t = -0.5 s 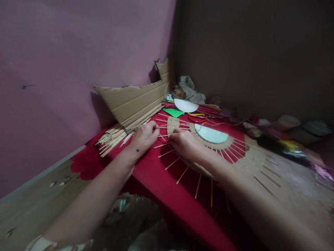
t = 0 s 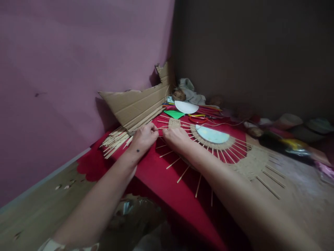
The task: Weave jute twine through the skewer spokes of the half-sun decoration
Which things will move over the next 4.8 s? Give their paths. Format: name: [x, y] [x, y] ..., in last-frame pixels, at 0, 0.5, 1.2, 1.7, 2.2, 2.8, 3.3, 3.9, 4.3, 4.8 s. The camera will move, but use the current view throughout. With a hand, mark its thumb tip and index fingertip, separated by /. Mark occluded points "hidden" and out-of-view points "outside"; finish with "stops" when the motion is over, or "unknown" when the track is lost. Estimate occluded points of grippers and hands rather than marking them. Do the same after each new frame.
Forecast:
half-sun skewer and jute decoration: [214, 155] [212, 154] [215, 154] [220, 161] [218, 160] [218, 159] [221, 160] [221, 161] [220, 161] [218, 159]
jute twine strand: [161, 128] [157, 129] [174, 131] [182, 137] [184, 133] [189, 133] [189, 134] [185, 132] [178, 130] [171, 131]
left hand: [154, 132]/[156, 132] [148, 133]/[149, 134] [170, 135]/[172, 136] [177, 144]/[178, 147] [177, 143]/[175, 144] [177, 143]/[175, 144] [178, 143]/[178, 144] [174, 138]/[173, 138] [165, 134]/[165, 136] [162, 136]/[163, 137]
right hand: [166, 134]/[165, 136] [167, 134]/[166, 135] [174, 146]/[173, 150] [185, 152]/[181, 154] [174, 157]/[175, 139] [175, 154]/[175, 138] [180, 152]/[176, 140] [186, 150]/[179, 148] [184, 148]/[178, 145] [168, 139]/[167, 141]

